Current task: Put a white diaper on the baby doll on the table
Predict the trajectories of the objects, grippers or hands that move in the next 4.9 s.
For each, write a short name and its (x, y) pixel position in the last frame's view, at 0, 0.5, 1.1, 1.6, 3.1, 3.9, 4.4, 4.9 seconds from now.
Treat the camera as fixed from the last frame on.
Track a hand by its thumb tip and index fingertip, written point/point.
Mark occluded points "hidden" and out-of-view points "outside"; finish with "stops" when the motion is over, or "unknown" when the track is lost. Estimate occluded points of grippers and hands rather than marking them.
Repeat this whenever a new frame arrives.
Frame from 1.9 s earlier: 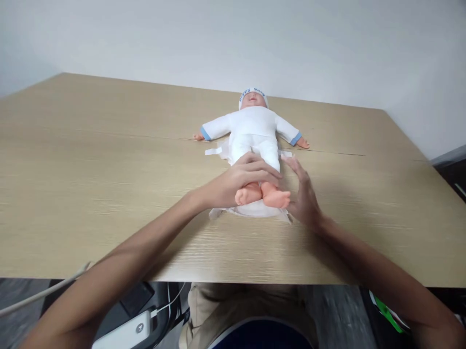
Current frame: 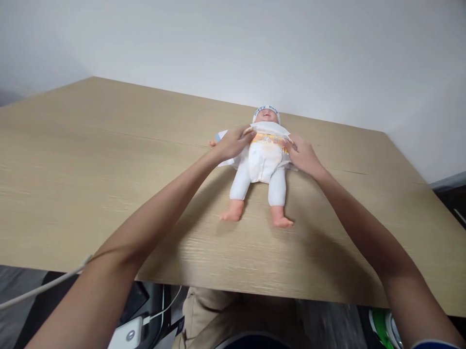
white diaper: (265, 157) (263, 153) (264, 169) (267, 176) (262, 176) (270, 170) (255, 170) (244, 176)
left hand: (257, 131)/(251, 141) (256, 128)/(251, 145) (242, 138)/(237, 148) (288, 164)/(283, 158) (288, 172)/(282, 159) (277, 162)/(275, 143) (228, 174)/(219, 175) (229, 171)/(212, 180)
right hand: (280, 138)/(283, 150) (281, 135)/(275, 148) (296, 174)/(296, 173) (292, 180)/(302, 184) (281, 155)/(286, 165) (292, 168)/(278, 160) (256, 153)/(253, 144) (237, 164)/(232, 171)

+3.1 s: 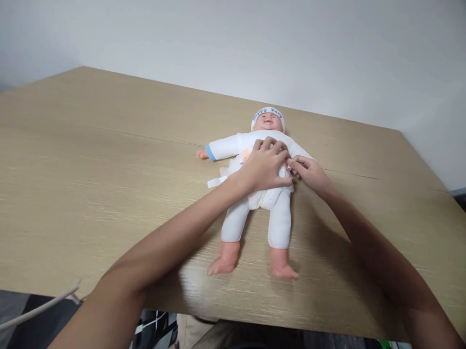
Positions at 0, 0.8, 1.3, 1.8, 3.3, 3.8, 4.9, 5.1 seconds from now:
left hand: (292, 178)/(286, 163) (280, 170)/(279, 146) (224, 178)/(215, 178) (225, 176)/(206, 186) (243, 157)/(243, 151) (246, 155)/(240, 163) (249, 204)/(238, 205) (257, 205)/(241, 205)
right hand: (285, 159)/(291, 170) (297, 175)/(281, 164) (256, 158)/(252, 146) (233, 169)/(229, 177) (247, 150)/(258, 161) (251, 151)/(262, 160) (277, 210)/(276, 211) (269, 210)/(271, 208)

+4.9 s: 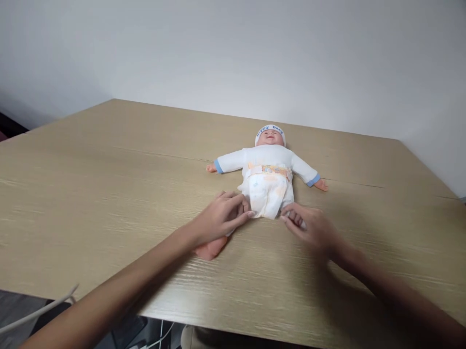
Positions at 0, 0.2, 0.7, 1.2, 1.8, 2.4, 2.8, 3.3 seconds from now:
left hand: (255, 213)/(245, 215) (262, 214)/(247, 215) (260, 215)/(253, 217) (256, 210)/(240, 198) (259, 206)/(260, 206) (257, 220)/(257, 206) (255, 218)/(260, 208) (243, 207)/(243, 201)
right hand: (282, 219)/(281, 220) (275, 220)/(276, 217) (274, 228)/(273, 221) (279, 217)/(290, 212) (273, 213)/(289, 224) (273, 220)/(278, 221) (274, 222)/(279, 223) (289, 219)/(290, 211)

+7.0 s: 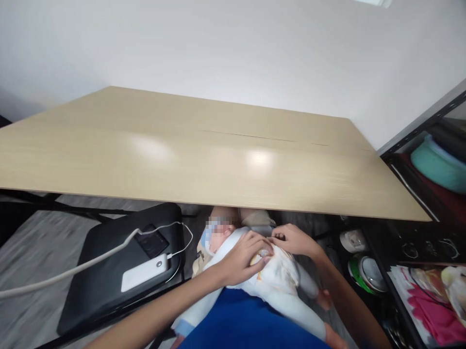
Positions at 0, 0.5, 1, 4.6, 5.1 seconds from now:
baby doll in white outfit: (253, 265) (253, 265) (253, 265) (238, 270) (237, 269)
white diaper: (274, 270) (269, 270) (266, 273) (249, 214) (255, 220)
left hand: (270, 257)/(274, 256) (254, 259)/(256, 257) (253, 258)/(255, 252) (268, 289)/(275, 273) (270, 291)/(275, 273)
right hand: (269, 238)/(276, 246) (274, 228)/(274, 229) (253, 243)/(245, 243) (256, 226)/(253, 223) unknown

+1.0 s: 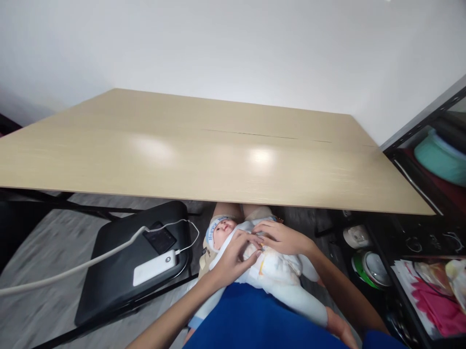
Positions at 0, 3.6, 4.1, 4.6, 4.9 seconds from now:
baby doll in white outfit: (255, 262) (244, 264) stops
white diaper: (273, 264) (254, 210) (259, 215) (267, 222) (267, 222)
left hand: (259, 252)/(261, 245) (274, 281)/(280, 265) (276, 282)/(280, 266) (278, 282)/(281, 266) (282, 285)/(284, 272)
right hand: (258, 238)/(250, 237) (260, 223)/(257, 220) unknown

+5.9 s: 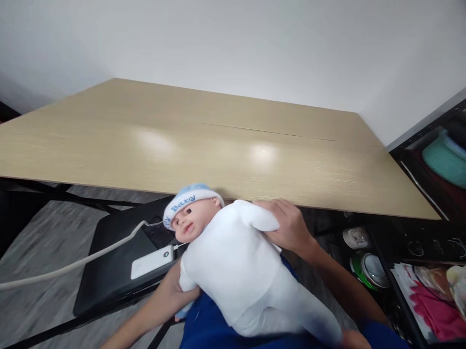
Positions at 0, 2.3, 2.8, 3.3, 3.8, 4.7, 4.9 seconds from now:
baby doll in white outfit: (246, 273) (260, 133) (261, 124) stops
right hand: (263, 220)/(254, 204) (284, 131)/(287, 129) (286, 135)/(294, 121) (286, 221)/(285, 217) (264, 218)/(270, 220) (276, 218)/(280, 206) (278, 218)/(281, 206)

